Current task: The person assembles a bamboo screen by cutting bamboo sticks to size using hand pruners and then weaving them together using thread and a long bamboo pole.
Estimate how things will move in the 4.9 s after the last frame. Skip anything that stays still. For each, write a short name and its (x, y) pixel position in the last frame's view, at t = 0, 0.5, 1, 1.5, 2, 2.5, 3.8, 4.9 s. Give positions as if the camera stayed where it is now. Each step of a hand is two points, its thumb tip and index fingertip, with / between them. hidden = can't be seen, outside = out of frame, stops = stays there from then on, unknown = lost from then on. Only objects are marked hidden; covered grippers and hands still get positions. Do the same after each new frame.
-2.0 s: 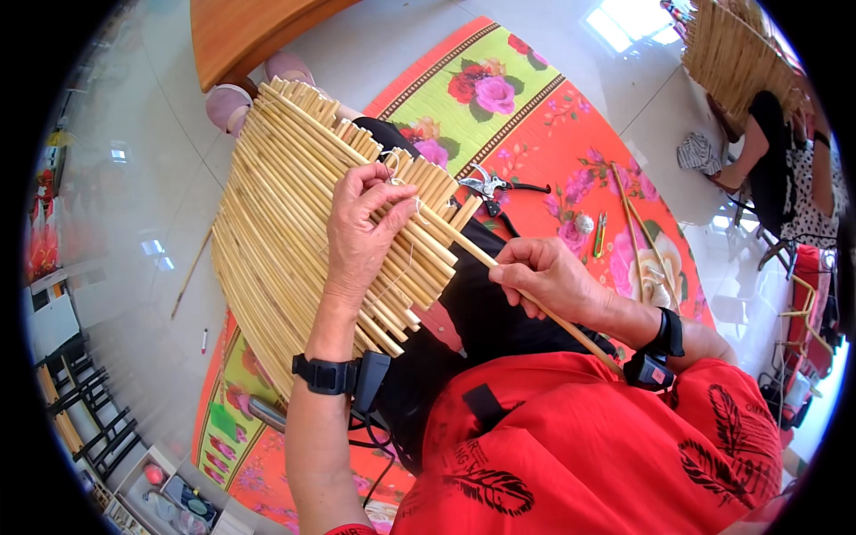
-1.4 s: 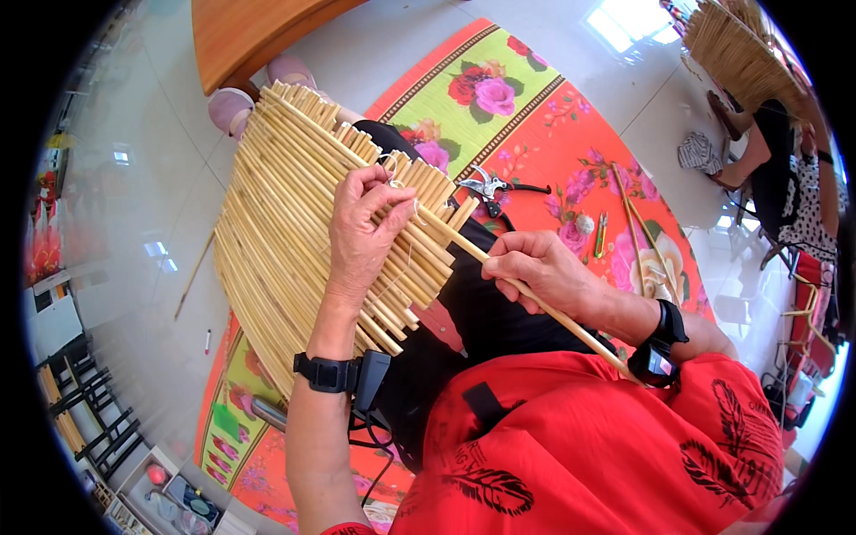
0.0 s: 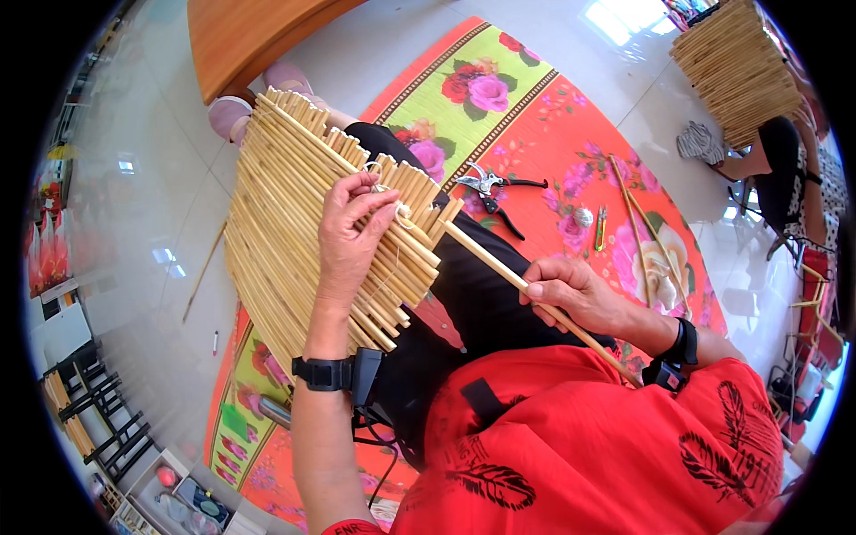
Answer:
bamboo stick: (538, 297) (543, 326) (510, 367) (512, 339) (555, 290) (555, 241) hidden hidden
bamboo stick: (634, 230) (634, 230) (634, 230) (634, 230) (634, 230) (634, 230) hidden (547, 225)
woven bamboo screen: (314, 230) (315, 248) stops
needle with white thread: (397, 206) (366, 276) (406, 322) (268, 308) (372, 313) (392, 305) (362, 360) (339, 400)
left hand: (393, 210)/(391, 192) (358, 278)/(364, 261) (395, 327)/(407, 317) (268, 313)/(279, 309) (357, 311)/(370, 307) (379, 309)/(392, 308) (365, 371)/(360, 352) (334, 401)/(338, 397)
right hand: (530, 285)/(528, 304) (550, 321)/(539, 339) (518, 368)/(518, 374) (516, 333)/(513, 354) (541, 259)/(535, 277) (551, 227)/(553, 233) (562, 235)/(564, 233) (532, 194)/(533, 195)

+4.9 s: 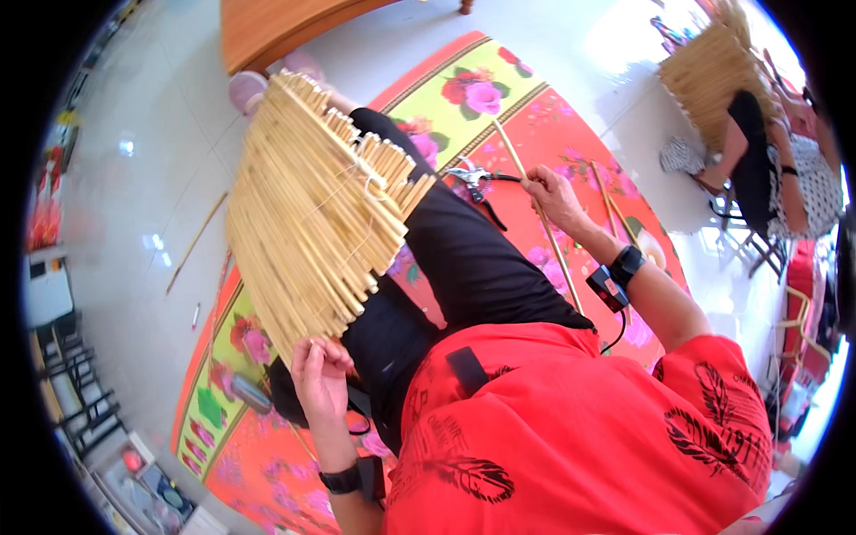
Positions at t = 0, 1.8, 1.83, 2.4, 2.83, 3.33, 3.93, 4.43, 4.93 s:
bamboo stick: (542, 214) (587, 221) (583, 221) (536, 232) stops
bamboo stick with dark end: (195, 242) (195, 242) (195, 242) (195, 242) (195, 242) (195, 242) (195, 242) (195, 242) (217, 258)
left hand: (314, 343)/(319, 341) (269, 313)/(276, 302) (270, 312)/(277, 302) (280, 319)/(281, 316) (272, 393)/(272, 392) (262, 365)/(263, 367) (234, 268)/(234, 271) (220, 210)/(222, 209) (229, 230)/(227, 232)
right hand: (531, 183)/(531, 185) (564, 268)/(559, 263) (562, 270)/(556, 265) (553, 280)/(555, 283) (565, 249)/(564, 251) (557, 224)/(555, 225) (570, 234)/(572, 233) (582, 250)/(584, 250) (578, 247)/(579, 248)

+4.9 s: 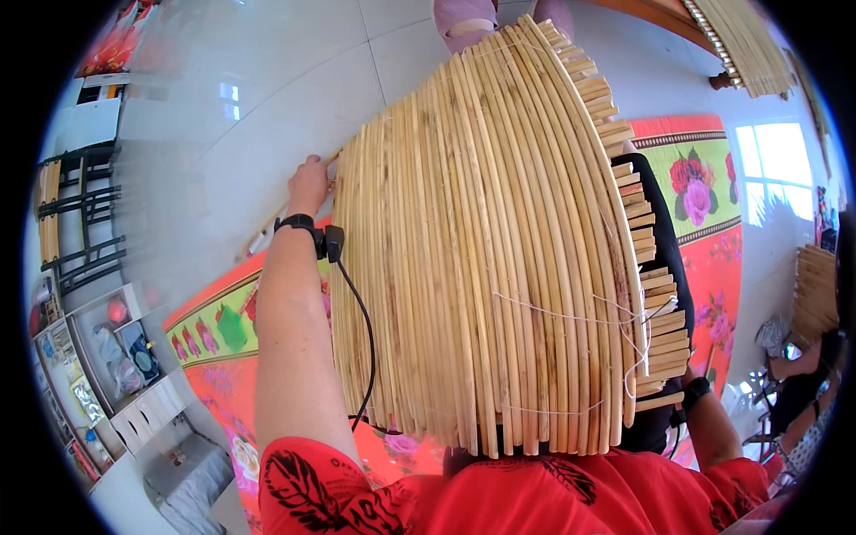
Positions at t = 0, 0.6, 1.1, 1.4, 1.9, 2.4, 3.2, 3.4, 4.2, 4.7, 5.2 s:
bamboo stick with dark end: (294, 198) (254, 181) (352, 408) (529, 489) (616, 438) (586, 434) (545, 441) (540, 444) (575, 436) (571, 417) (554, 398)
needle with white thread: hidden hidden hidden hidden (638, 438) (545, 493) (529, 483) (523, 487) (534, 473) (542, 459) (528, 458)
left hand: (322, 172)/(318, 171) (255, 187)/(256, 183) (422, 291)/(434, 286) (651, 447)/(651, 439) (636, 440)/(636, 439) (547, 495)/(544, 494) (527, 485)/(526, 485) (520, 489)/(522, 489) (533, 476)/(533, 475) (536, 463)/(539, 464) (525, 457)/(531, 457)
right hand: (664, 360)/(664, 358) (661, 352)/(661, 350) (713, 316)/(709, 310) (619, 471)/(605, 464) (619, 451)/(610, 459) (618, 429)/(609, 432) (569, 439)/(565, 443) (564, 444)/(561, 447) (644, 387)/(636, 397) outside unknown

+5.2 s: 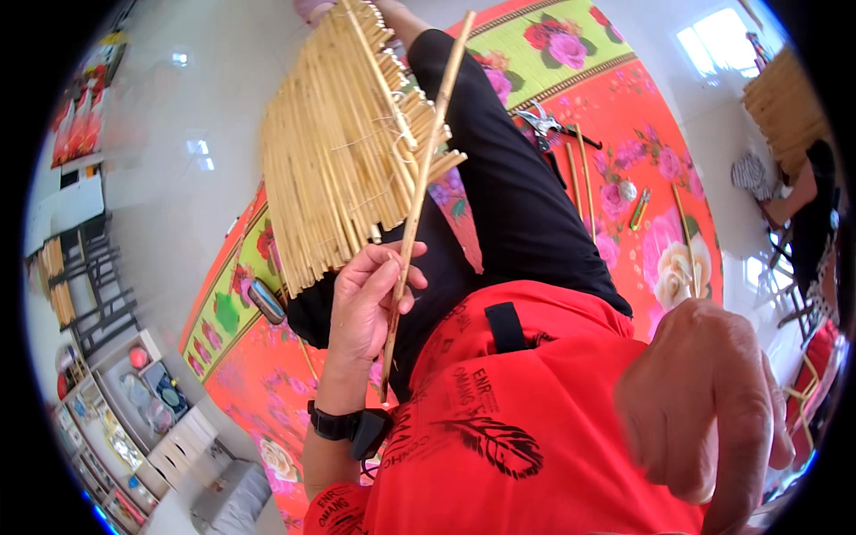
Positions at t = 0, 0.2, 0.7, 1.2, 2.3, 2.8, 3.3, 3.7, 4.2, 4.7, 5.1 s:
bamboo stick with dark end: (416, 207) (354, 235) (324, 336) (313, 303) hidden hidden hidden hidden hidden hidden hidden
bamboo stick: (306, 356) (306, 356) (306, 356) (306, 356) hidden hidden (247, 264) (289, 279) (425, 274) (445, 265) (441, 272)
needle with white thread: (393, 261) hidden hidden hidden hidden hidden hidden hidden (418, 258) (432, 265) (434, 257)
left hand: (389, 259)/(398, 261) (348, 301)/(354, 295) (335, 356)/(339, 354) (309, 305)/(312, 302) (296, 285)/(295, 286) (296, 260)/(297, 260) (243, 256)/(242, 259) (267, 239)/(264, 243) (416, 259)/(410, 264) (431, 266)/(424, 271) (430, 256)/(424, 257)

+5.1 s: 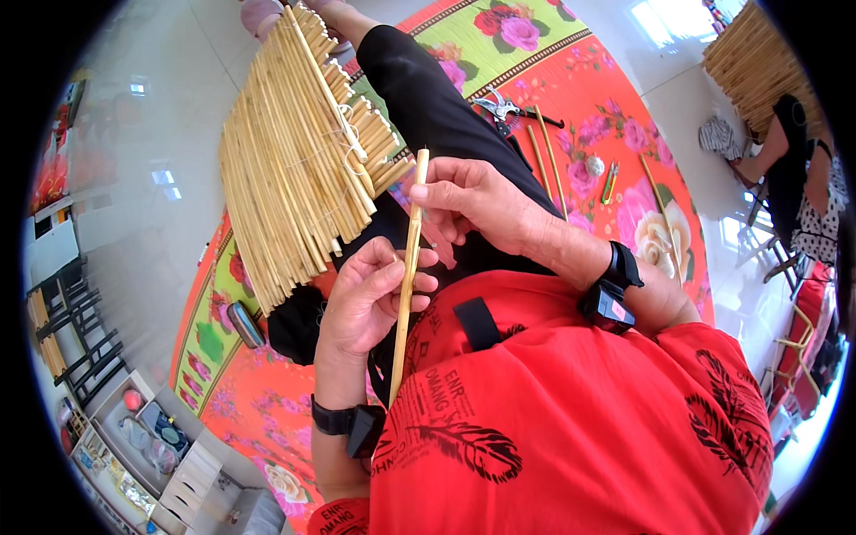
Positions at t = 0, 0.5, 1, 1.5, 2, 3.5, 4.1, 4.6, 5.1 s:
bamboo stick: (665, 214) (665, 214) (665, 214) (665, 214) (665, 214) (636, 126) (551, 217) (516, 224) (503, 224)
bamboo stick: (408, 277) (426, 270) (433, 229) (441, 216) (542, 88) (558, 91) stops
needle with white thread: (400, 262) (401, 272) (369, 269) (382, 242) (436, 245) (469, 226) (442, 166) (407, 178) (404, 187)
left hand: (396, 262)/(390, 264) (399, 269)/(390, 278) (370, 268)/(362, 279) (381, 240)/(375, 247) (437, 243)/(428, 245) (466, 227)/(460, 230) (439, 171)/(442, 171) (406, 180)/(410, 177) (405, 192)/(408, 189)
right hand: (416, 188)/(431, 208) (471, 114)/(480, 133) (543, 95)/(547, 111) (561, 111)/(562, 124) (617, 146)/(600, 146) (599, 126)/(591, 126) (494, 191)/(482, 211) (496, 215)/(481, 238) (487, 227)/(480, 230)

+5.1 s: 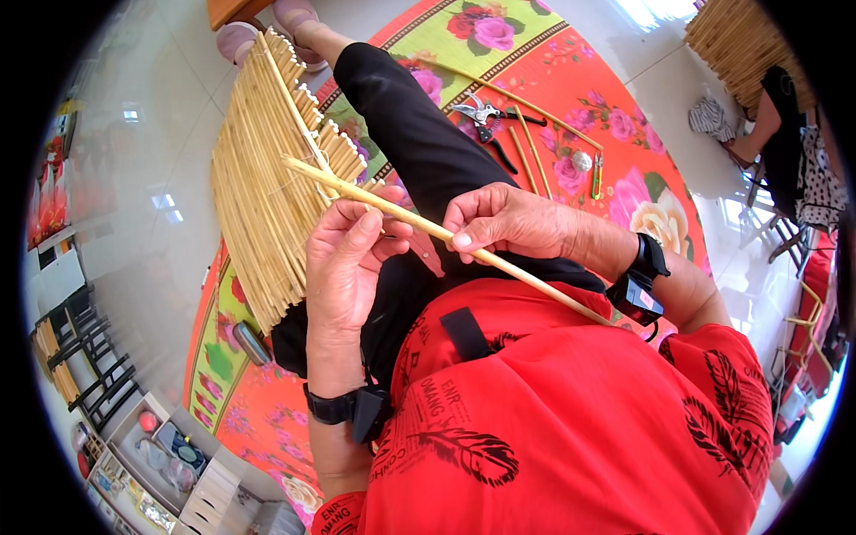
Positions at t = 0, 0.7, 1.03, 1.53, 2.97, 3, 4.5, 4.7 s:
bamboo stick: (526, 165) (526, 165) (526, 165) (551, 196) (509, 226) (506, 226) hidden hidden
bamboo stick: (457, 242) (445, 242) (410, 233) (408, 261) (456, 207) (454, 208) (475, 244) (477, 246)
needle with white thread: (370, 210) (334, 211) hidden hidden (404, 190) (405, 190) (393, 197) (356, 175)
left hand: (371, 215)/(375, 211) (325, 214)/(326, 205) (193, 249)/(199, 231) (221, 226)/(233, 211) (405, 193)/(407, 191) (405, 193)/(407, 191) (393, 198)/(399, 196) (356, 180)/(360, 173)
right hand: (456, 242)/(451, 244) (457, 245)/(451, 265) (571, 179)/(570, 184) (541, 220)/(547, 223) (484, 223)/(488, 230) (484, 222)/(488, 229) (524, 192)/(522, 200) (521, 260)/(516, 275)

